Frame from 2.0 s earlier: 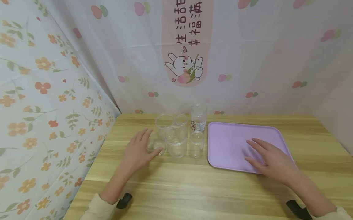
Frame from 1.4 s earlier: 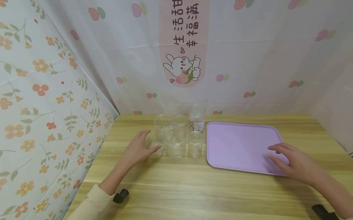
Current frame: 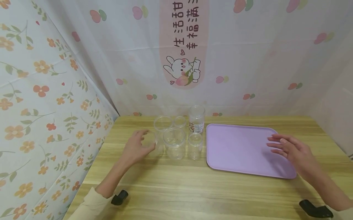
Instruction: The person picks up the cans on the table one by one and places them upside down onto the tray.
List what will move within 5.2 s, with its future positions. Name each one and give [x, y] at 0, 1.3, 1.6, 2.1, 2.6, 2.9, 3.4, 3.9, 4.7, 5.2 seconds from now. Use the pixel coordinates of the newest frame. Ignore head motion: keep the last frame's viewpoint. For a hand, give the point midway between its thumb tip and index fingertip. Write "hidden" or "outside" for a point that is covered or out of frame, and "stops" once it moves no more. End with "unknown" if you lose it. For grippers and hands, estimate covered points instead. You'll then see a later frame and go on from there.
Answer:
short clear plastic jar: [151, 142] [147, 136] [149, 134] [152, 132] [158, 131] [157, 130] [157, 130] [158, 130] [163, 130] [167, 131]
left hand: [153, 138] [143, 130] [142, 128] [145, 126] [150, 126] [149, 125] [150, 124] [152, 124] [157, 124] [161, 124]
right hand: [279, 140] [270, 140] [268, 137] [260, 134] [255, 132] [253, 133] [252, 133] [250, 133] [246, 133] [243, 133]

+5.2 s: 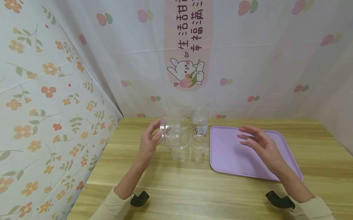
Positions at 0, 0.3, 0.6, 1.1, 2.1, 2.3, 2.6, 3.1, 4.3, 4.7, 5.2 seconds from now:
short clear plastic jar: [170, 132] [172, 132] [173, 132] [176, 132] [182, 132] [184, 132] [185, 132] [189, 132] [197, 134] [200, 134] [200, 135]
left hand: [165, 125] [165, 125] [166, 125] [170, 125] [177, 124] [177, 124] [179, 125] [182, 125] [189, 127] [192, 128] [193, 128]
right hand: [247, 135] [247, 134] [246, 134] [244, 134] [235, 132] [234, 132] [231, 132] [228, 132] [218, 133] [213, 134] [211, 135]

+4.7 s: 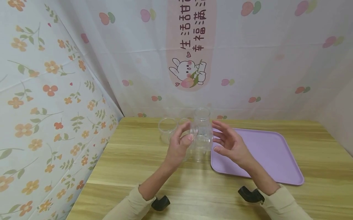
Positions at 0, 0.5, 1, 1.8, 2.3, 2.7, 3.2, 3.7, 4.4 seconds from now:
short clear plastic jar: [201, 134] [202, 135] [203, 136] [213, 135] [221, 135] [226, 135] [232, 134] [236, 135] [247, 136]
left hand: [194, 128] [195, 128] [196, 129] [189, 135] [187, 137] stops
right hand: [215, 135] [213, 135] [214, 136] [225, 136] [233, 136] [238, 135] [244, 134] [248, 134] [259, 135]

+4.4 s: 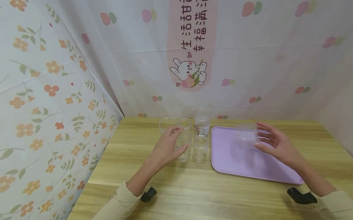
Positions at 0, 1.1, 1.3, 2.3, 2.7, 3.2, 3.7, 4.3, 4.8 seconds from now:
short clear plastic jar: [248, 136] [258, 138] [261, 139] [272, 142] stops
right hand: [260, 135] [269, 138] [271, 139] [279, 140] [279, 138] [278, 138] [276, 139] stops

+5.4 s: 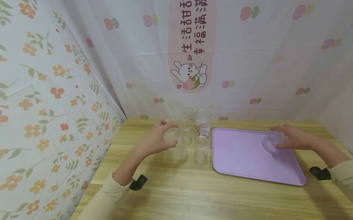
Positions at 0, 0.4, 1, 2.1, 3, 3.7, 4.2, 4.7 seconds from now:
tall clear plastic jar: [176, 144] [170, 141] [170, 131] [172, 124] [176, 123] [181, 122] [184, 122] [189, 122]
left hand: [180, 135] [170, 130] [164, 121] [156, 115] [160, 116] [164, 115] [167, 115] [172, 115]
right hand: [276, 140] [276, 140] [276, 140] [278, 128] [275, 118] [263, 118] [258, 116] [251, 116]

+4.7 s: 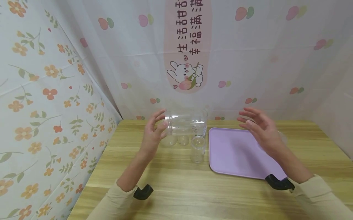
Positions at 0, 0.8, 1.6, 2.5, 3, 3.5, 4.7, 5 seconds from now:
tall clear plastic jar: [185, 122] [193, 123] [203, 123] [204, 124] [205, 124] [214, 123] [235, 121] [235, 122]
left hand: [168, 115] [176, 116] [185, 116] [187, 118] [187, 118] [188, 121] [202, 139] [204, 141]
right hand: [247, 116] [237, 115] [228, 116] [223, 121] [223, 122] [233, 121] [256, 118] [255, 119]

